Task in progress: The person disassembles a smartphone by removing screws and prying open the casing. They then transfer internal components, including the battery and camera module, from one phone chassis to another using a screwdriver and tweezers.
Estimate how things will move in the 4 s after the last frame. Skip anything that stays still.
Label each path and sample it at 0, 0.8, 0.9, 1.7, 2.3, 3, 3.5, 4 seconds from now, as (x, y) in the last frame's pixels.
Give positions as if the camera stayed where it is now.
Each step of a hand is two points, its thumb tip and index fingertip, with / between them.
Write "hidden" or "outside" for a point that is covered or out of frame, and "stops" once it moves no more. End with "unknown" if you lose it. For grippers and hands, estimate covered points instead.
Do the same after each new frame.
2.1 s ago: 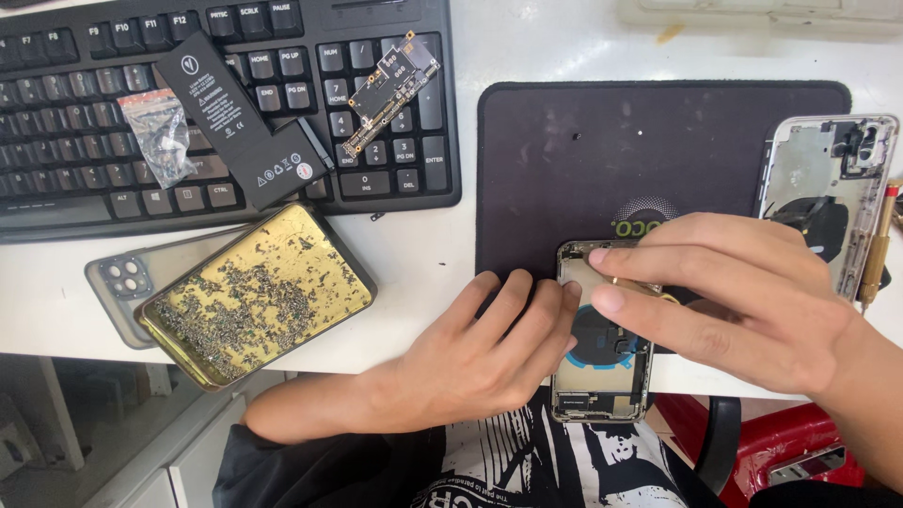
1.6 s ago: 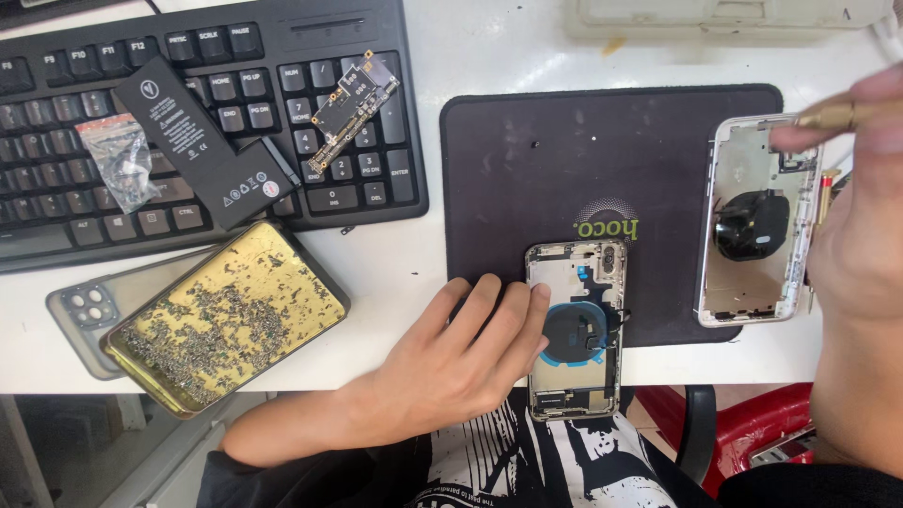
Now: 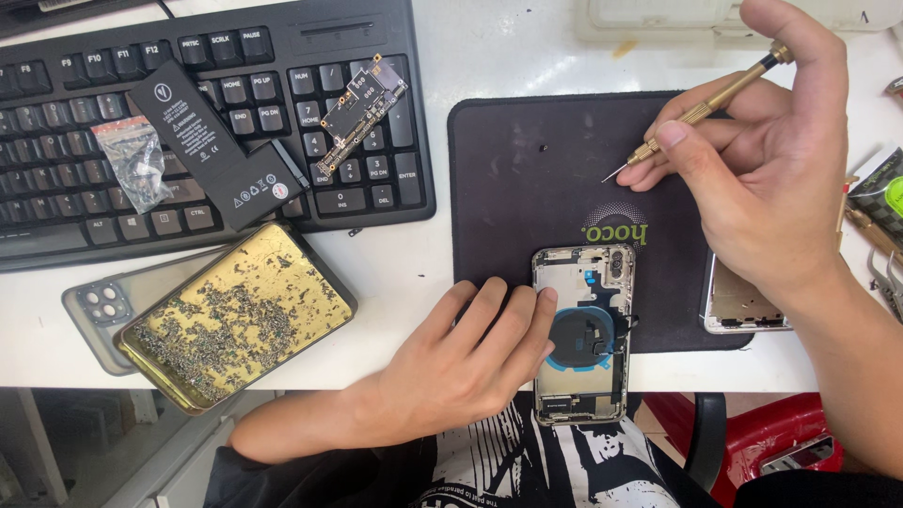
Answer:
gold precision screwdriver: (698, 113) (698, 137) (697, 137) (696, 137) (728, 151) (778, 202) (650, 282) (613, 277)
phone chassis with blue-edged charging coil: (583, 334) (583, 334) (583, 334) (583, 334) (566, 326) (560, 342) (587, 419) (585, 416)
right hand: (678, 133)/(750, 32) (666, 150)/(749, 54) (665, 150)/(749, 53) (663, 153)/(748, 55) (688, 159)/(804, 72) (715, 205)/outside (609, 288)/(665, 241) (595, 284)/(628, 251)

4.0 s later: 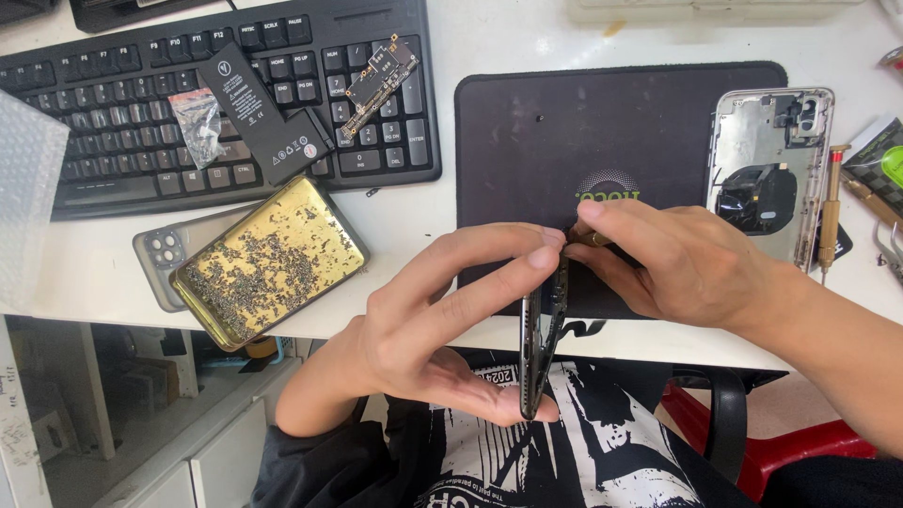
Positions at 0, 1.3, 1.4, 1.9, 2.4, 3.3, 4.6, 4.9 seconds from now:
phone chassis with blue-edged charging coil: (542, 325) (541, 334) (541, 335) (537, 330) (539, 330) (532, 328) (587, 284) (595, 291)
left hand: (552, 415)/(542, 254) (547, 425)/(546, 262) (547, 424)/(545, 262) (546, 422)/(540, 256) (549, 417)/(541, 254) (548, 408)/(540, 246) (571, 333)/(511, 266) (605, 341)/(532, 258)
right hand: (580, 251)/(595, 204) (583, 268)/(557, 254) (581, 270)/(553, 258) (570, 279)/(547, 258) (577, 266)/(560, 250) (574, 256)/(558, 243) (679, 274)/(864, 208) (686, 272)/(859, 215)

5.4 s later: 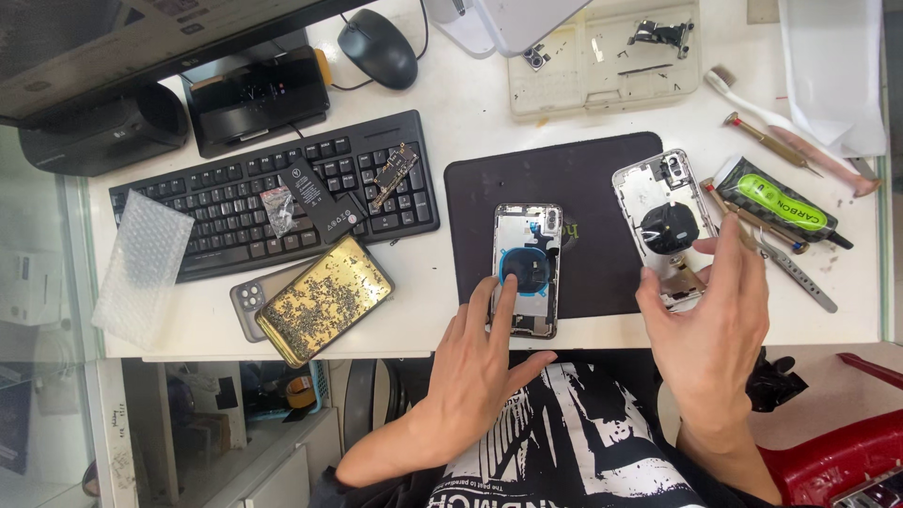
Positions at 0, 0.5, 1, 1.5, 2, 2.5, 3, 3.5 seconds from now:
gold precision screwdriver: hidden hidden hidden (657, 295) (610, 302) (606, 293) (605, 297) (596, 304)
phone chassis with blue-edged charging coil: (526, 270) (494, 238) stops
silver phone chassis with black charging coil: (666, 226) (660, 221) (662, 230) (611, 281) (563, 302) (562, 299) (557, 303) (546, 304)
left hand: (549, 355)/(505, 278) (537, 341)/(515, 281) (545, 347)/(535, 296) (537, 317)/(517, 235) (522, 317)/(519, 230) (507, 323)/(505, 245) (496, 330)/(491, 265) (491, 326)/(486, 246)
right hand: (646, 279)/(729, 220) (630, 276)/(714, 219) (638, 278)/(725, 224) (597, 341)/(666, 255) (562, 364)/(605, 267) (554, 353)/(617, 268) (552, 355)/(611, 273) (548, 349)/(599, 274)

